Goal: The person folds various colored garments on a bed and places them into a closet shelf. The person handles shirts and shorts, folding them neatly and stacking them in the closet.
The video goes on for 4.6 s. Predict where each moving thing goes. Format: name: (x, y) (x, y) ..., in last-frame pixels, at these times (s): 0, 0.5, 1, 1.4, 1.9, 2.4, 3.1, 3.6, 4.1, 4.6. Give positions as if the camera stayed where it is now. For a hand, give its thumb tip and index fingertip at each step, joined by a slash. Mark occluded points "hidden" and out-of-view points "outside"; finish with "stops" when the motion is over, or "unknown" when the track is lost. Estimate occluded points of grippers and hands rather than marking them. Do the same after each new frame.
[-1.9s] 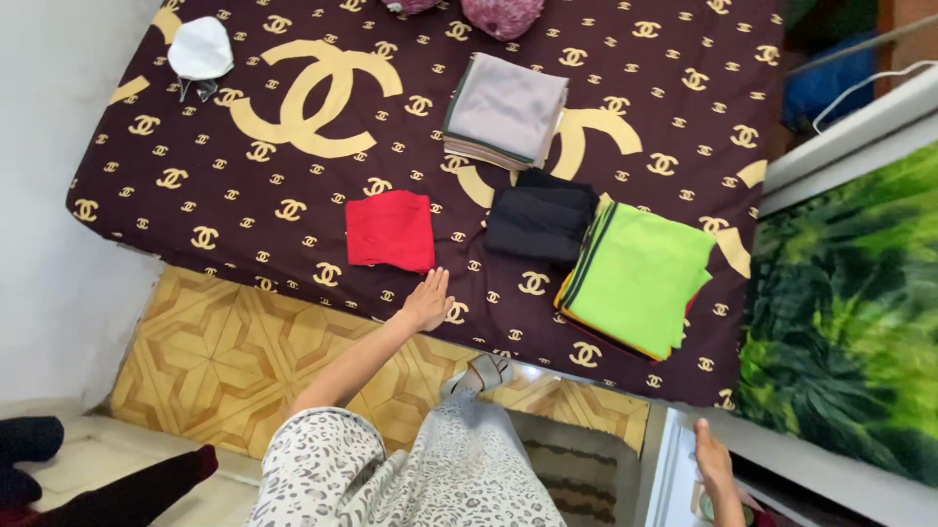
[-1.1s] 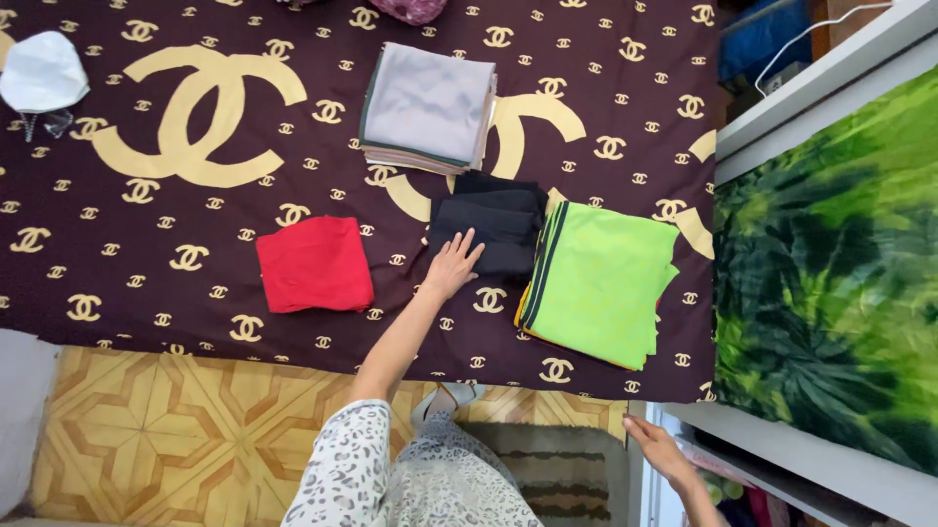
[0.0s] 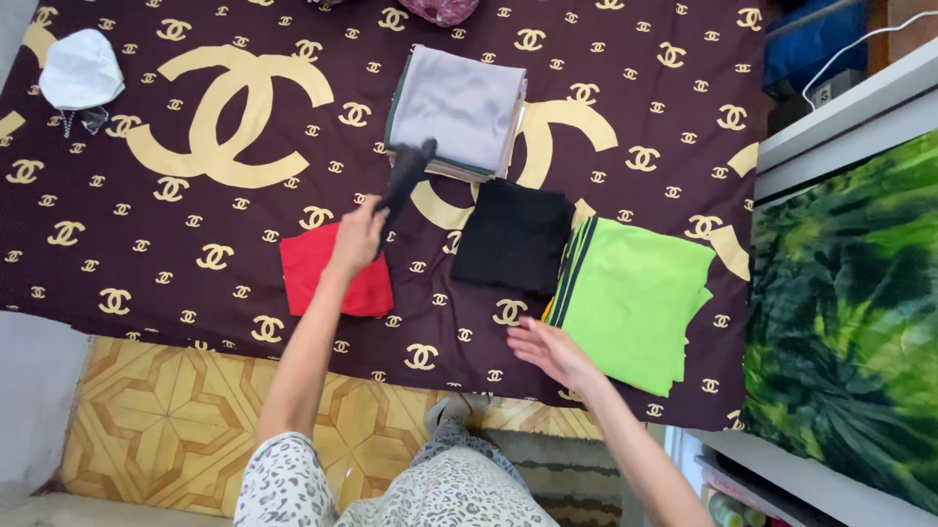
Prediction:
folded dark navy garment: (405, 183) (411, 278) (414, 282) (383, 291) stops
folded black garment: (511, 237) (515, 233) (516, 232) (628, 337) outside outside outside outside outside outside
left hand: (386, 213)/(386, 203) (397, 314)/(408, 299) (416, 295)/(419, 292) (500, 286)/(507, 307) (816, 495)/(789, 508) outside outside outside outside outside
right hand: (528, 320)/(518, 320) (536, 256)/(550, 283) (549, 226)/(555, 226) (656, 303)/(660, 292) outside outside outside outside outside outside

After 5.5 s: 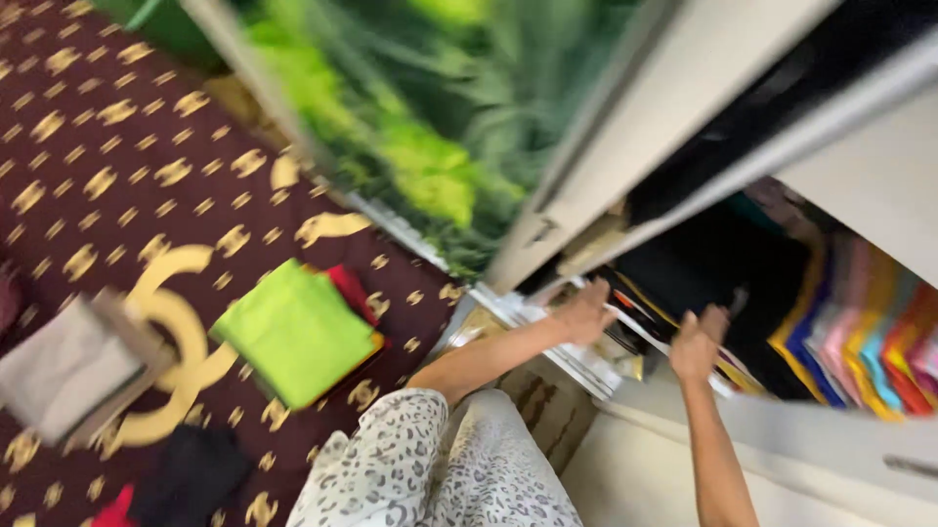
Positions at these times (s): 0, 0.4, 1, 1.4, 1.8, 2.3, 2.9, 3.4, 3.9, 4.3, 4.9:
folded dark navy garment: (191, 476) (191, 476) (191, 476) (186, 488) (199, 482) (139, 493) (306, 371) (509, 411) (698, 334) (733, 273) (744, 265)
left hand: (617, 317)/(606, 283) (444, 367)/(449, 345) (146, 453)/(142, 444) outside outside outside (216, 426)/(230, 400) (485, 412)/(486, 379) (662, 305)/(660, 274) (694, 245)/(715, 207) (683, 258)/(731, 220)
right hand: (693, 308)/(704, 304) (661, 362)/(688, 353) (473, 352)/(486, 332) (404, 357)/(409, 340) (386, 384)/(394, 377) (352, 396)/(356, 389) (379, 351)/(341, 371) (546, 447)/(548, 434) (725, 363)/(752, 354) (764, 287)/(792, 280) (760, 288)/(793, 279)

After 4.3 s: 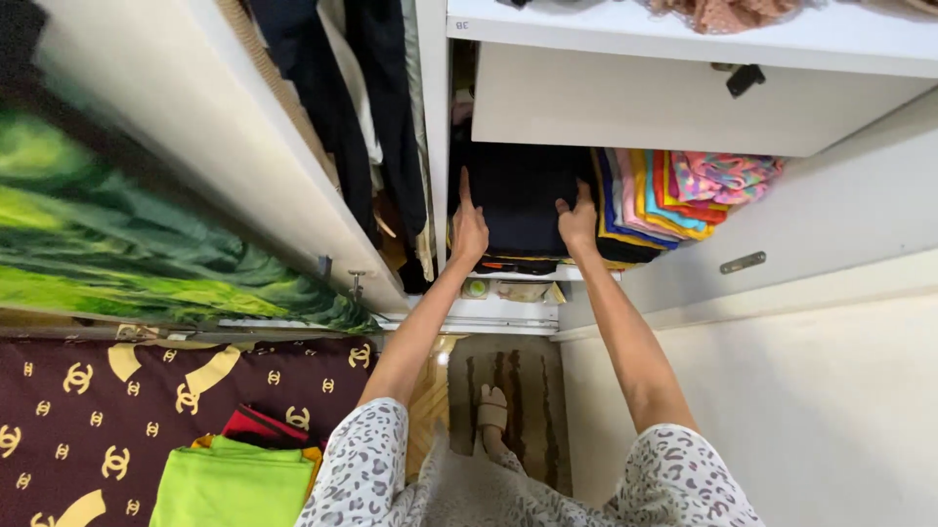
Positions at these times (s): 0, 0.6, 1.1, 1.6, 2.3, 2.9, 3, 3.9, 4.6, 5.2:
folded dark navy garment: (523, 205) (526, 194) (516, 194) (515, 185) stops
left hand: (474, 207)/(464, 168) (485, 216)/(491, 166) (497, 191)/(494, 162) (495, 192)/(493, 166) (469, 204)/(501, 178) (466, 225)/(496, 184) (468, 226)/(496, 183) (488, 223)/(513, 191) (469, 222)/(505, 195) (497, 179)/(503, 148)
right hand: (560, 195)/(576, 174) (561, 195)/(577, 173) (532, 192)/(548, 162) (527, 213)/(540, 177) (539, 226)/(534, 190) (516, 247)/(524, 197) (506, 239)/(516, 194) (531, 234)/(519, 192) (541, 222)/(528, 198) (536, 177)/(548, 152)

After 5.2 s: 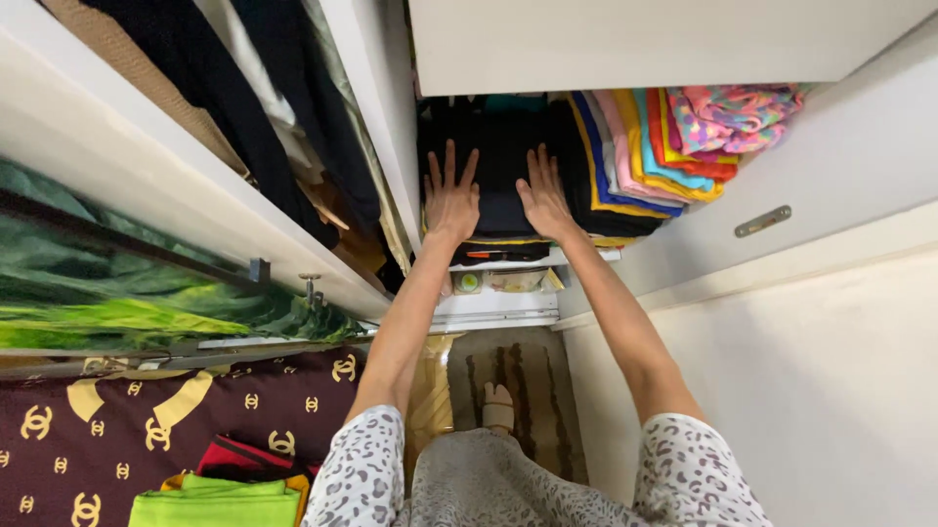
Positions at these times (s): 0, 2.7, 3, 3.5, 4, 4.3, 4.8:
left hand: (475, 186)/(477, 151) outside outside outside outside outside outside
right hand: (518, 180)/(528, 150) (320, 490)/(299, 466) outside outside outside outside (265, 496)/(247, 477)

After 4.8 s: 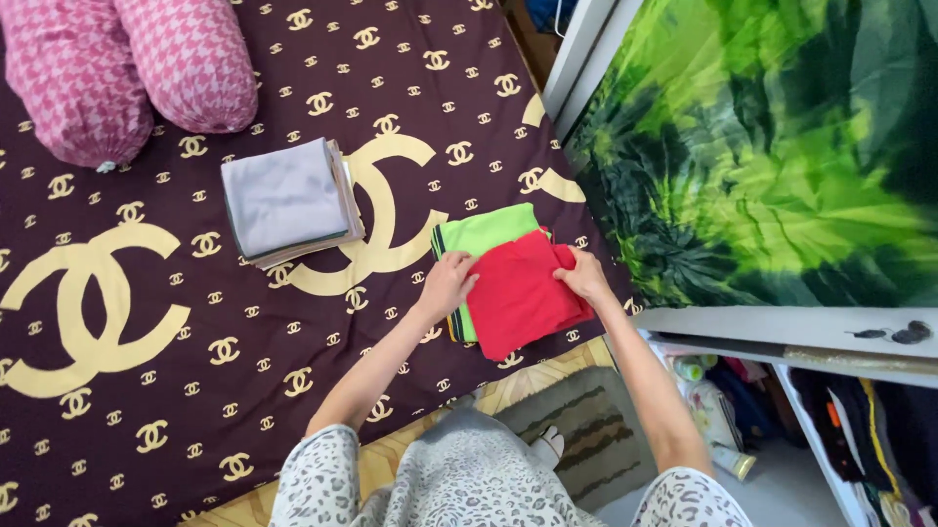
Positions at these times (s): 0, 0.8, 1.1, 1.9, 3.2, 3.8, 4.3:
folded red garment: (525, 294) (534, 299) (531, 297) (582, 312) outside outside outside
left hand: (478, 277)/(479, 261) (524, 258)/(526, 255) (519, 274)/(517, 253) (557, 299)/(561, 290) (870, 503)/(840, 495) outside (920, 395)/outside
right hand: (553, 272)/(557, 250) (554, 308)/(560, 309) (560, 306)/(583, 306) (618, 301)/(616, 302) outside outside outside

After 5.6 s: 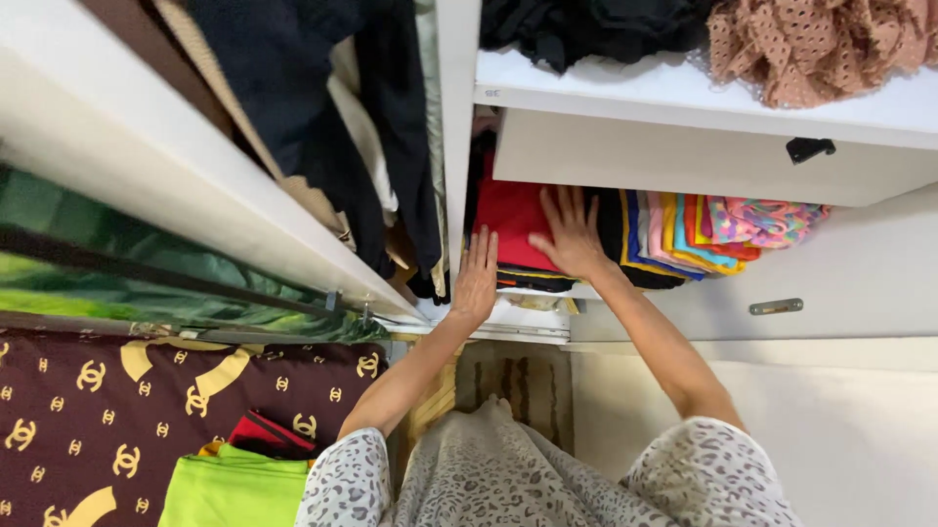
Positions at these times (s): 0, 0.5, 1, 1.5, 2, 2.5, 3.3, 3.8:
folded lime green garment with dark stripes: (234, 490) (234, 490) (234, 490) (234, 490) (279, 453) (255, 462) (225, 467) (224, 482)
left hand: (491, 271)/(494, 234) (457, 337)/(464, 306) (341, 453)/(334, 427) outside (304, 514)/(306, 522) (264, 522)/outside outside/(228, 518) outside
right hand: (531, 235)/(541, 195) (533, 261)/(541, 225) (527, 321)/(535, 287) (458, 371)/(457, 336) (419, 397)/(418, 362) (410, 403)/(407, 368) (369, 445)/(365, 413) (347, 436)/(349, 406)

